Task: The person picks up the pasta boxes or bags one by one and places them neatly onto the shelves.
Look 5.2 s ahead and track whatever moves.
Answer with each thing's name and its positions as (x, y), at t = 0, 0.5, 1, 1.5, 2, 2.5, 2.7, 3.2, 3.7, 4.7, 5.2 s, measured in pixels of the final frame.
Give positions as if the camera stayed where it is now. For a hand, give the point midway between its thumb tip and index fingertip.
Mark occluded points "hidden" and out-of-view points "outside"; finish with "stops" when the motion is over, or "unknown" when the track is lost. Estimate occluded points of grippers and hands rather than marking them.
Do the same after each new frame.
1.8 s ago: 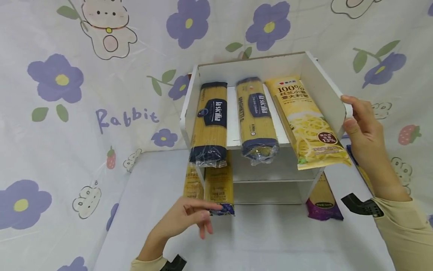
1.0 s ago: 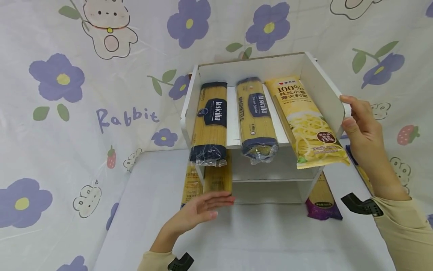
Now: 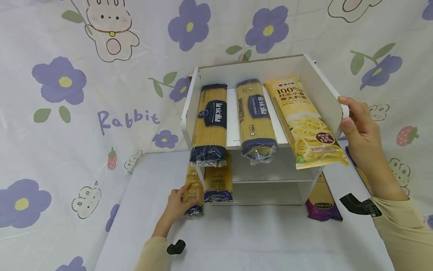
blue-ended Molli spaghetti bag: (194, 181) (194, 182) (197, 188) (189, 184) (161, 153) (160, 139) (162, 142) (227, 163) (249, 189) (250, 205) (252, 206)
left hand: (199, 186) (202, 185) (204, 190) (195, 187) (179, 172) (180, 173) (183, 180) (196, 191) (213, 197) (227, 202) (230, 203)

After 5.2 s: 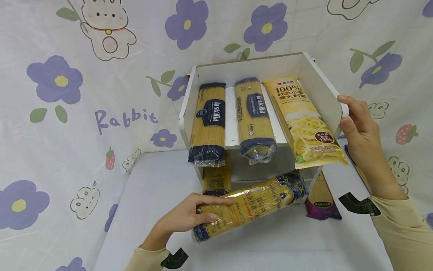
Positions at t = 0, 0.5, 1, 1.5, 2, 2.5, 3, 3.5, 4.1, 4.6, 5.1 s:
blue-ended Molli spaghetti bag: (250, 205) (256, 202) (257, 199) (257, 191) (257, 189) (255, 185) (256, 185) (256, 185) (256, 184) stops
left hand: (229, 203) (235, 206) (238, 210) (245, 206) (250, 207) (254, 203) (257, 199) (260, 205) (257, 199) (258, 194) (272, 220)

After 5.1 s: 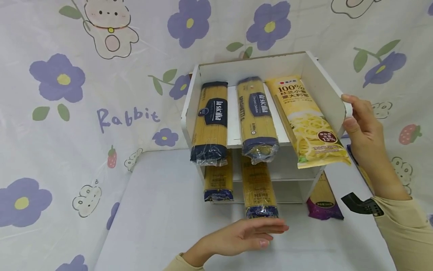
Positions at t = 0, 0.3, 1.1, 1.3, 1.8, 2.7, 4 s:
left hand: (274, 220) (273, 217) (270, 207) (269, 206) (262, 218) (175, 122) (194, 121)
right hand: (335, 108) (336, 109) (336, 108) (336, 108) (336, 108) (336, 108) (370, 117)

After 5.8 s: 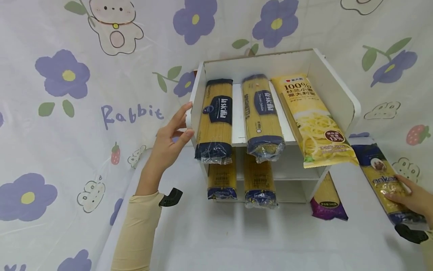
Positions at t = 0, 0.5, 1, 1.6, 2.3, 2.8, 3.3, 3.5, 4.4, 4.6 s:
navy and yellow Ankara spaghetti bag: hidden (380, 180) (378, 183) (382, 185) (395, 149) (401, 131) (395, 149) (376, 156) (334, 168) (321, 174)

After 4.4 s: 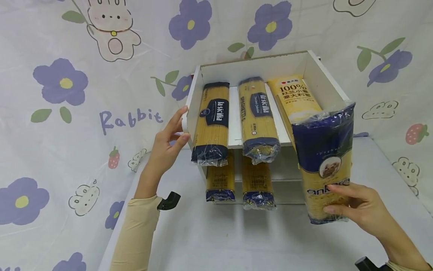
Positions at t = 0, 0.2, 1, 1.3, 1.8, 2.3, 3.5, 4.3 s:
navy and yellow Ankara spaghetti bag: (326, 168) (314, 174) (286, 196) (286, 196) (287, 193) (286, 194) (298, 187) (303, 184)
right hand: (320, 194) (315, 195) (302, 203) (301, 203) (302, 198) (299, 198) (296, 187) (300, 181)

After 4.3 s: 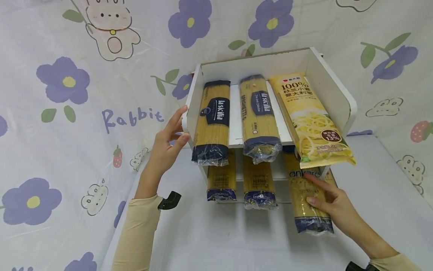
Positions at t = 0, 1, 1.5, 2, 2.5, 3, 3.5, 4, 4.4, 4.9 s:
navy and yellow Ankara spaghetti bag: (305, 183) (306, 181) (305, 178) (302, 176) stops
purple-ended spaghetti bag: (329, 181) (329, 181) (329, 181) (329, 181) (329, 181) (329, 181) (329, 181) (329, 181) (329, 181) (329, 193)
right hand: (302, 181) (305, 198) (303, 193) (303, 188) (317, 212) (310, 211) (332, 202) (343, 170) (325, 178) (317, 182)

